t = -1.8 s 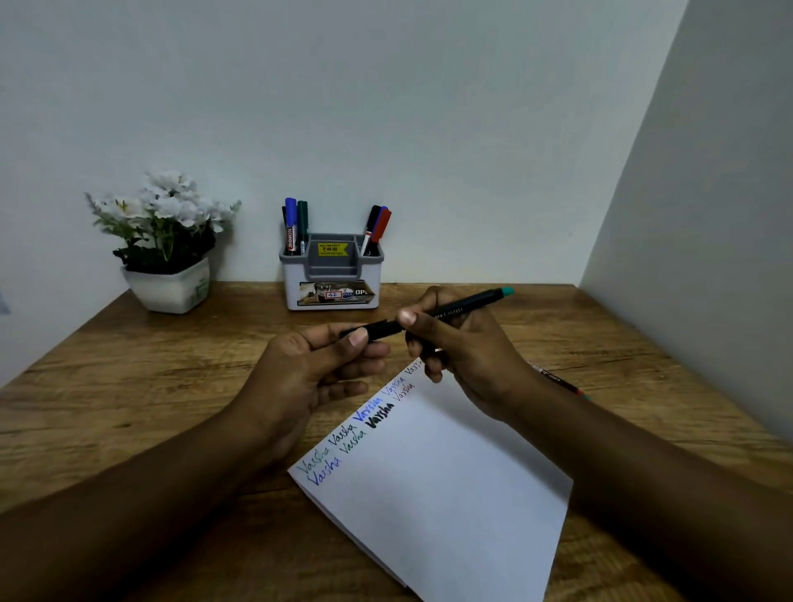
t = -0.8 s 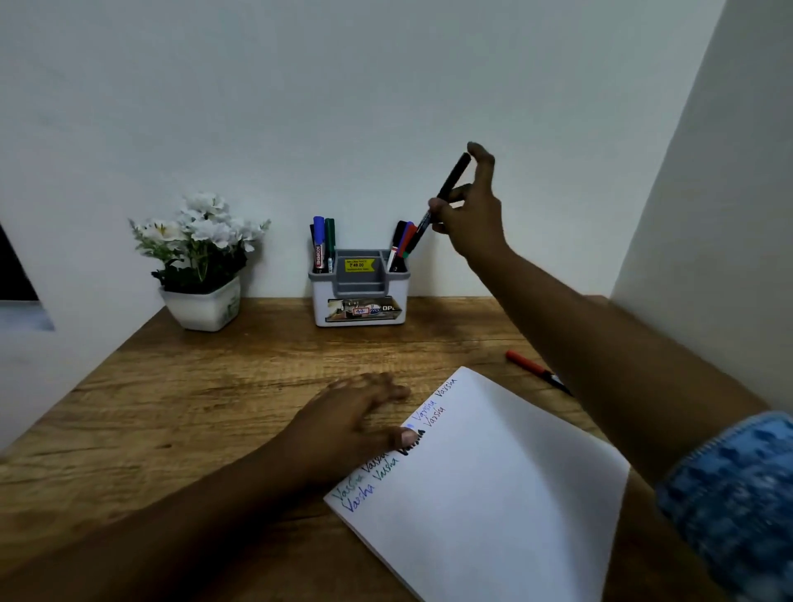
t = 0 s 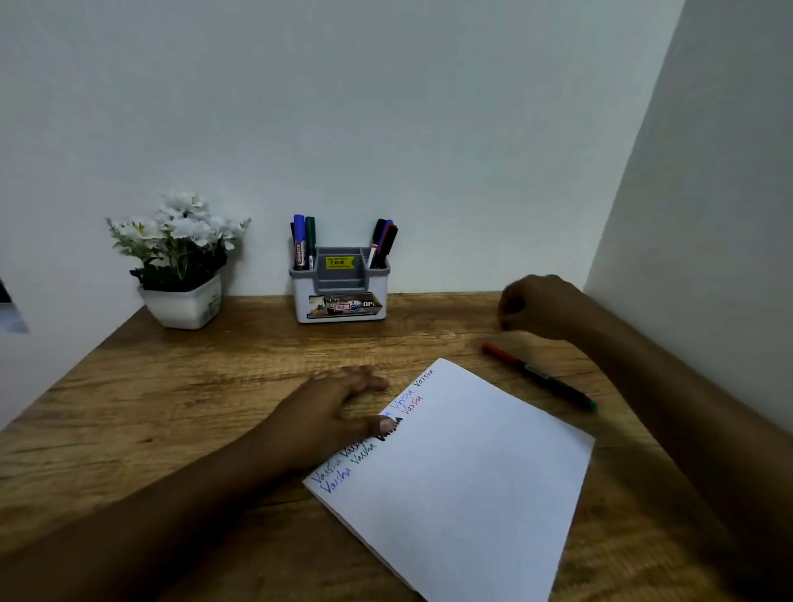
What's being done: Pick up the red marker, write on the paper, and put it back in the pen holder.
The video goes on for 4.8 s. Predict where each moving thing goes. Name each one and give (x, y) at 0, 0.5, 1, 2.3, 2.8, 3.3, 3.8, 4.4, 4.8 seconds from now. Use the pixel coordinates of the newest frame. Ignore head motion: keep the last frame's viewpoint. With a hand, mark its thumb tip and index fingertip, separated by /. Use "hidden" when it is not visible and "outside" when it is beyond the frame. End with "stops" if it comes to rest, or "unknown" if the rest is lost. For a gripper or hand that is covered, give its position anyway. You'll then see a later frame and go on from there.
red marker with black barrel: (539, 376) (493, 365) (411, 378) (439, 387) (532, 264) (479, 352) (471, 350) (467, 349) (481, 340)
red marker cap: (501, 354) (453, 331) (368, 349) (264, 281) (387, 384) (391, 419) stops
left hand: (400, 425)/(395, 376) (402, 405)/(393, 364) (350, 323)/(377, 322) (240, 270)/(268, 267) (396, 387)/(417, 369) (397, 424)/(423, 403) (396, 423)/(422, 404) (395, 424)/(421, 404) (399, 438)/(410, 421)
right hand: (493, 326)/(500, 319) (468, 351)/(480, 352) (379, 375)/(395, 374) (422, 383)/(434, 377) (509, 283)/(482, 275) (437, 373)/(431, 370) (436, 376)/(433, 380) (432, 377)/(427, 380) (441, 359)/(437, 368)

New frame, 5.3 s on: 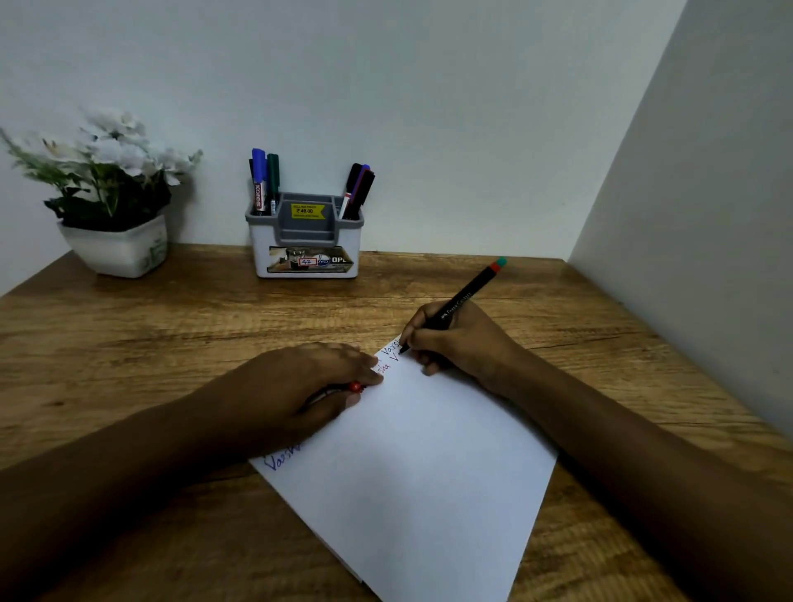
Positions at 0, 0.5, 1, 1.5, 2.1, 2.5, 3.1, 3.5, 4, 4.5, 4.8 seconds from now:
red marker with black barrel: (449, 310) (450, 308) (453, 305) (456, 304) (458, 300) (494, 292) (461, 272) (435, 279) (425, 285) (425, 232) (400, 160)
red marker cap: (352, 387) (351, 387) (350, 386) (350, 387) (349, 387) (352, 384) (332, 282) (352, 296) (362, 298) (455, 180) (430, 127)
left hand: (355, 394)/(388, 372) (358, 387)/(378, 369) (357, 392)/(386, 372) (359, 388)/(379, 369) (357, 389)/(377, 372) (363, 393)/(385, 367) (320, 291)/(334, 276) (336, 297)/(352, 293) (350, 306)/(368, 289) (353, 390)/(364, 341) (353, 383)/(363, 338)
right hand: (409, 340)/(406, 342) (410, 337)/(408, 341) (409, 335)/(409, 338) (413, 333)/(414, 338) (412, 324)/(420, 331) (443, 296)/(438, 297) (435, 269)/(414, 265) (416, 268)/(420, 276) (388, 287)/(395, 288) (429, 224)/(427, 211) (397, 159)/(441, 94)

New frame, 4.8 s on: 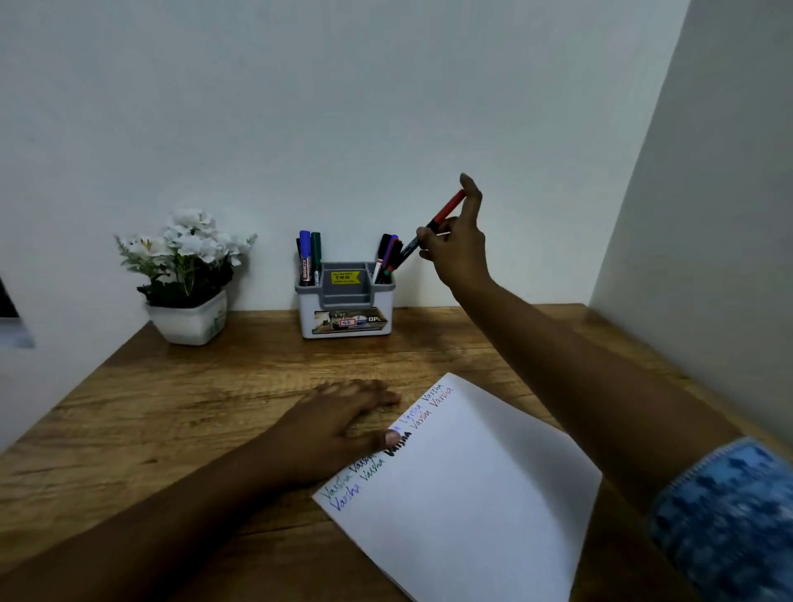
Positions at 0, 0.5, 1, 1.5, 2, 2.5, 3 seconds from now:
red marker with black barrel: (425, 232) (389, 258) (391, 271) stops
red marker cap: (450, 206) (395, 237) (396, 258) stops
white paper with handwriting: (463, 494) (463, 494) (463, 494) (451, 447) (429, 421) (437, 417) (437, 417)
left hand: (401, 434)/(403, 391) (401, 432)/(402, 390) (403, 430)/(402, 389) (399, 435)/(398, 385) (383, 409)/(396, 382) (403, 435)/(389, 385) (406, 427)/(390, 380)
right hand: (423, 232)/(457, 179) (386, 250)/(394, 213) (421, 290)/(418, 254) (473, 418)/(466, 380) (465, 405)/(467, 369) (472, 400)/(474, 370) (477, 406)/(478, 378)

